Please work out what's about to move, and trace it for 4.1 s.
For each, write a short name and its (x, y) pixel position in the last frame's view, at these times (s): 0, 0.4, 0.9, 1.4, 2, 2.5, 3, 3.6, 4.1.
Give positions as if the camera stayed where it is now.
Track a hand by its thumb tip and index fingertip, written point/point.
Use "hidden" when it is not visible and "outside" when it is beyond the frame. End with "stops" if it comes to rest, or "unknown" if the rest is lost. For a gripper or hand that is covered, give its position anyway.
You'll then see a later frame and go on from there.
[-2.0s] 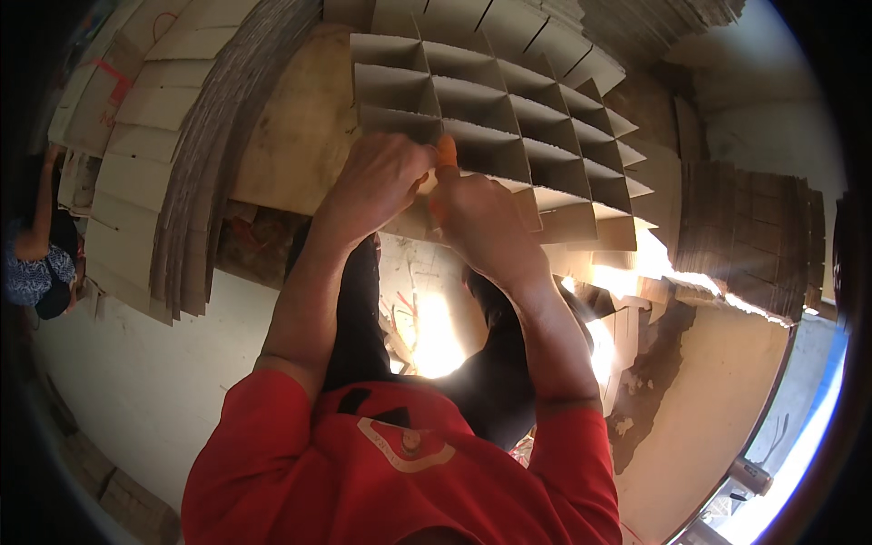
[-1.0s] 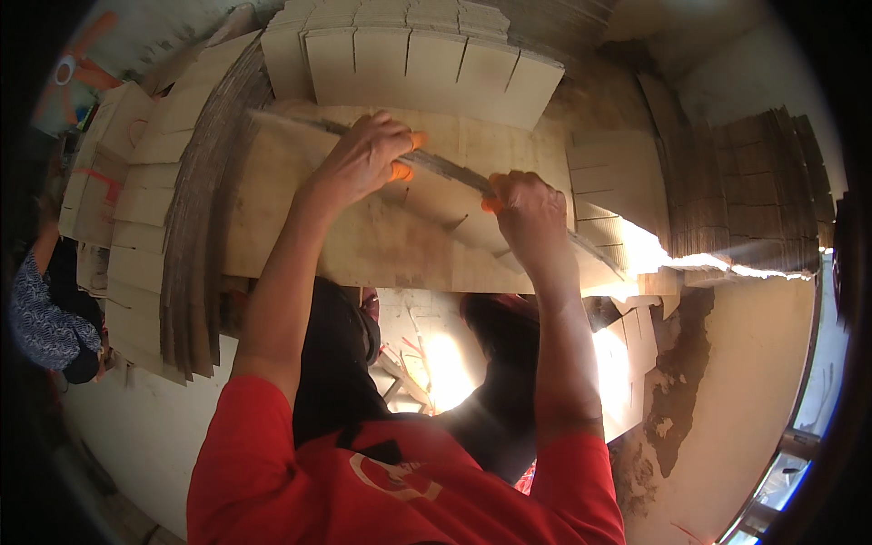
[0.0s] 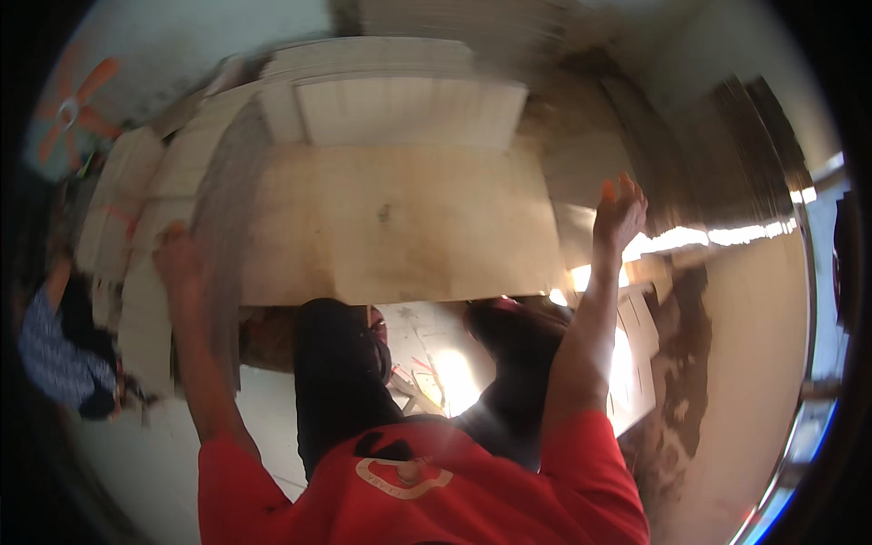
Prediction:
short slotted cardboard strip: hidden (599, 186) (607, 183) (594, 129) (568, 122) (554, 122) (538, 124) (541, 123) (524, 126)
long slotted cardboard strip: (411, 112) (411, 112) (413, 111) (416, 111) (409, 122) (416, 147) (439, 156) (449, 178) (452, 213)
long slotted cardboard strip: hidden hidden hidden hidden hidden (417, 101) (417, 101) (417, 101) (399, 134)
left hand: (191, 244)/(182, 241) (340, 152)/(334, 130) (446, 95)/(451, 74) (442, 81)/(450, 80) (440, 118)/(444, 113) (472, 141)/(470, 146) (486, 151)/(488, 152) (501, 189)/(507, 167) (449, 123)/(450, 122)
right hand: (606, 187)/(619, 174) (607, 244)/(637, 234) (653, 223)/(659, 233) (630, 176)/(634, 165) (590, 160)/(605, 142) (573, 163)/(591, 144) (552, 169)/(567, 146) (541, 177)/(547, 156) (544, 183)/(553, 169)

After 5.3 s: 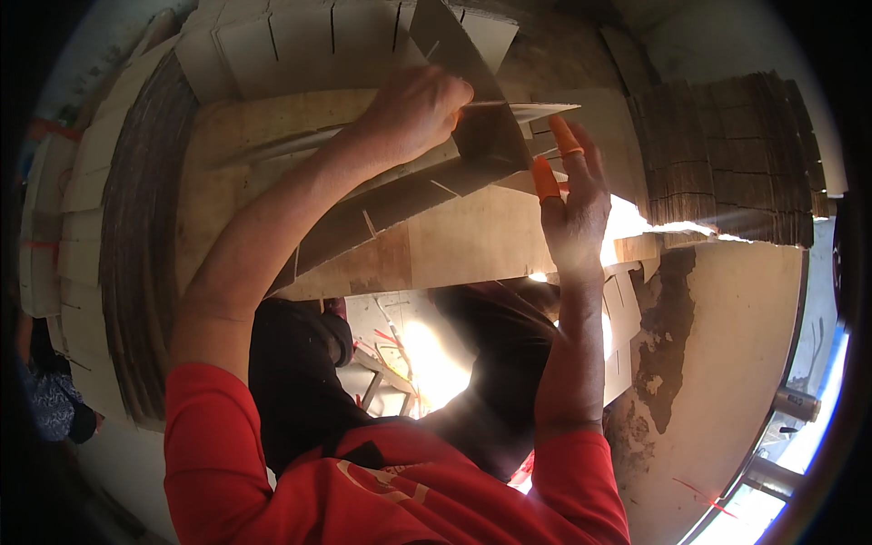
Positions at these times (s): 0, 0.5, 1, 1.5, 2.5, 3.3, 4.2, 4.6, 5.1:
short slotted cardboard strip: (473, 89) (473, 77) (480, 77) (518, 60) (529, 55) (526, 62) (493, 79) (509, 56) (516, 55)
long slotted cardboard strip: (409, 198) (402, 211) (398, 222) (415, 204) (425, 232) (420, 235) (410, 232) (420, 233) (425, 235)
long slotted cardboard strip: (368, 134) (370, 156) (385, 183) (406, 142) (414, 172) (408, 176) (399, 192) (408, 193) (416, 196)
long slotted cardboard strip: (347, 44) (347, 44) (347, 44) (356, 45) (367, 71) (375, 88) (374, 128) (399, 148) (407, 148)
left hand: (449, 108)/(442, 109) (454, 142)/(457, 144) (456, 153)/(448, 139) (407, 25)/(425, 6) (412, 42)/(427, 37) (421, 62)/(442, 59) (442, 112)/(444, 103) (420, 20)/outside (411, 21)/(432, 15)
right hand: (540, 160)/(560, 116) (505, 150)/(540, 95) (511, 153)/(520, 130) (547, 150)/(560, 125) (556, 154)/(573, 118) (555, 153)/(571, 115) (528, 166)/(532, 130) (546, 166)/(554, 123) (550, 159)/(564, 118)

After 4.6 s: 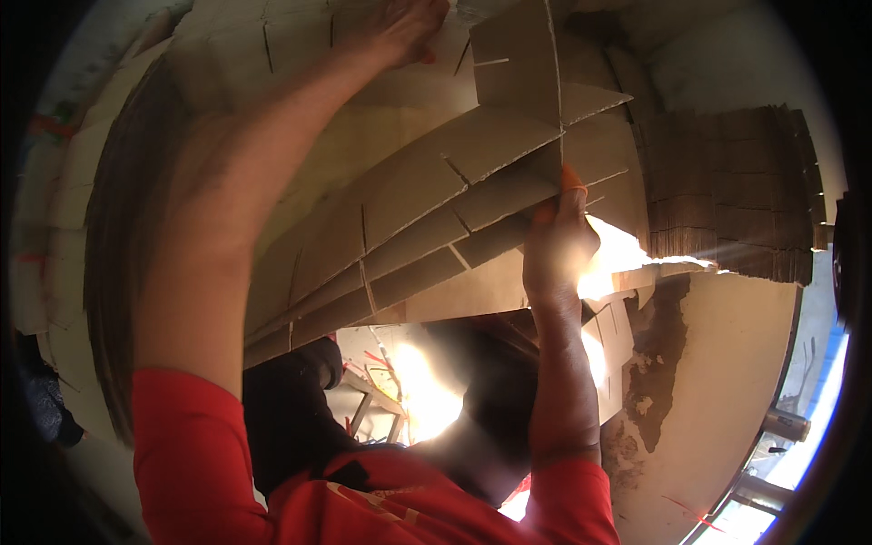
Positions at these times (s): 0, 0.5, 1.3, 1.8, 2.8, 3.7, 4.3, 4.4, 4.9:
short slotted cardboard strip: (525, 89) (533, 89) (527, 115) (518, 127) (521, 172) (522, 199) stops
long slotted cardboard strip: (420, 275) (425, 279) (418, 285) (415, 292) (432, 283) (423, 278) (423, 278) (423, 278) (392, 281)
long slotted cardboard strip: (411, 241) (420, 246) (411, 250) (414, 259) (441, 264) (426, 255) stops
long slotted cardboard strip: (402, 184) (410, 185) (403, 197) (402, 207) (408, 219) (385, 180) stops
long slotted cardboard strip: (341, 54) (351, 64) (361, 114) (365, 121) (396, 158) (356, 134) stops
short slotted cardboard strip: hidden hidden hidden hidden (614, 191) (596, 181) (633, 212) (598, 225) (528, 207)
left hand: (427, 38)/(433, 14) (418, 38)/(441, 34) (432, 80)/(445, 69) (419, 89)/(430, 81) (412, 154)/(397, 118) (345, 254)/(344, 211) (365, 238)/(364, 195) (395, 281)/(395, 235) (405, 275)/(410, 265)
right hand: (552, 205)/(565, 162) (557, 198)/(575, 157) (559, 220)/(569, 167) (556, 218)/(559, 171) (550, 230)/(546, 215) (610, 231)/(632, 221) (694, 252)/(719, 203) (672, 259)/(699, 201) (608, 242)/(632, 180)

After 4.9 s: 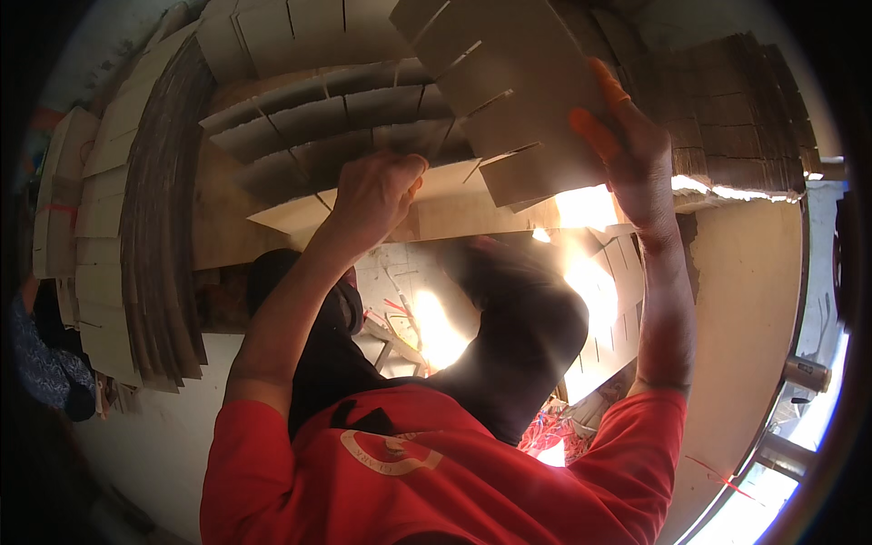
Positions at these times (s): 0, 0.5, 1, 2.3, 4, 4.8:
short slotted cardboard strip: (504, 95) (468, 101) (453, 125) stops
short slotted cardboard strip: hidden (576, 92) (576, 92) (651, 67) (371, 97) (353, 119)
left hand: (414, 182)/(417, 171) (422, 182)/(423, 171) (415, 180)/(420, 166) (366, 193)/(360, 171) (373, 196)/(372, 195) (364, 192)/(363, 180)
right hand: (579, 121)/(590, 73) (530, 132)/(532, 76) (575, 124)/(573, 106) (698, 116)/(697, 106) (453, 143)/(453, 89) (551, 132)/(563, 110)

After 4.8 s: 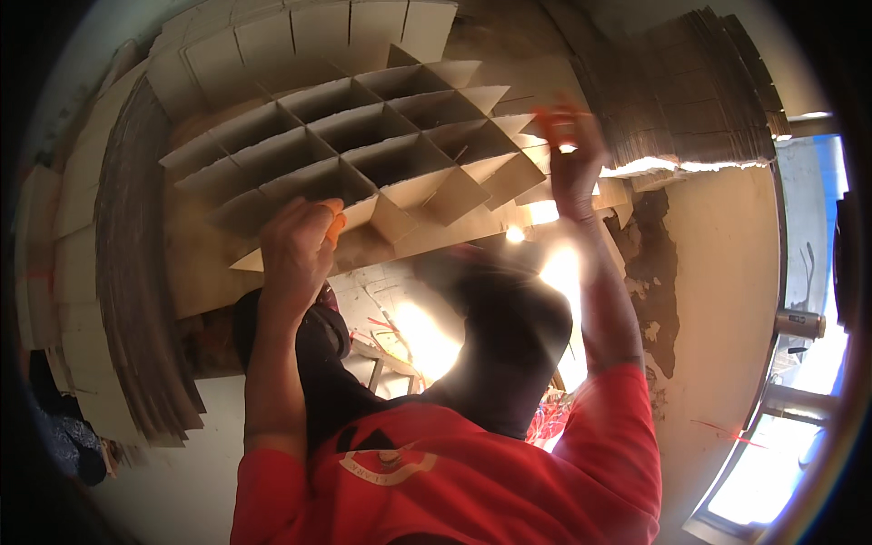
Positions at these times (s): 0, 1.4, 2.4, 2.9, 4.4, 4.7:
long slotted cardboard strip: (381, 204) (320, 231) (321, 223) hidden hidden hidden
short slotted cardboard strip: (545, 89) (270, 150) (227, 188) hidden hidden hidden
cardboard grid divider: hidden hidden hidden (351, 154) (407, 173) (414, 143)
left hand: (341, 220)/(339, 207) (294, 236)/(291, 229) (298, 232)/(294, 228) (318, 230)/(296, 147) (314, 205)/(310, 187) (307, 211)/(297, 188)
right hand: (524, 138)/(534, 115) (379, 135)/(384, 65) (310, 191)/(289, 154) (378, 93)/(409, 48) (569, 149)/(574, 158) (609, 171)/(621, 192)

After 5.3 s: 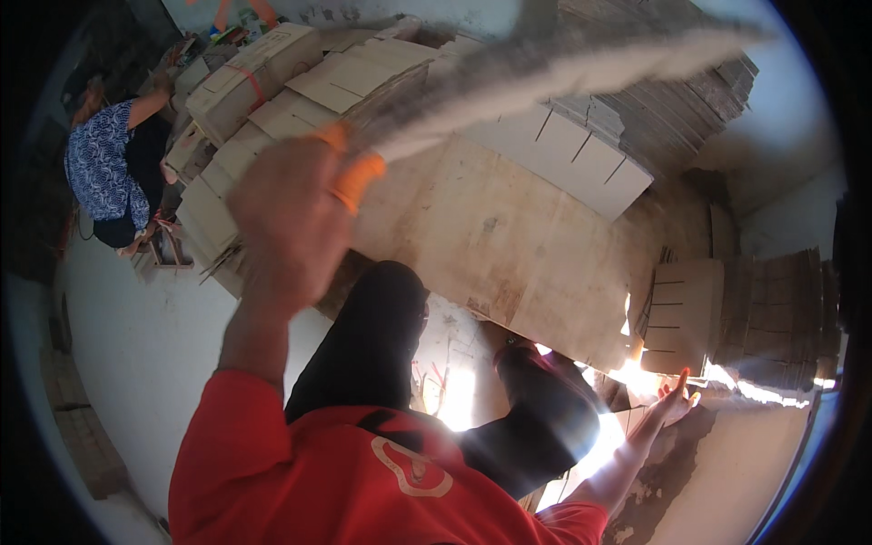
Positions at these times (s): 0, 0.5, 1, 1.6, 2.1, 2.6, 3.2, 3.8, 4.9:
cardboard grid divider: (477, 89) (222, 77) (340, 93) stops
short slotted cardboard strip: (685, 313) (685, 313) (685, 313) (687, 312) (763, 308) (704, 219) (670, 205) (655, 205) (646, 203)
long slotted cardboard strip: (559, 147) (559, 147) (559, 147) (559, 147) (559, 147) (554, 148) (545, 162) (553, 182) (560, 220)
left hand: (335, 160)/(335, 141) (296, 26)/(299, 24) (298, 127)/(291, 119) (432, 174)/(432, 164) (536, 167)/(539, 145) (584, 151)/(600, 135) (587, 169)/(591, 171) (595, 202)/(599, 205) (599, 244)/(605, 231)
right hand: (686, 369)/(696, 388) (688, 381)/(701, 387) (709, 366)/(726, 365) (702, 353)/(715, 355) (754, 356)/(753, 358) (703, 263)/(717, 262) (669, 240)/(695, 228) (651, 239)/(667, 230) (637, 260)/(655, 237)

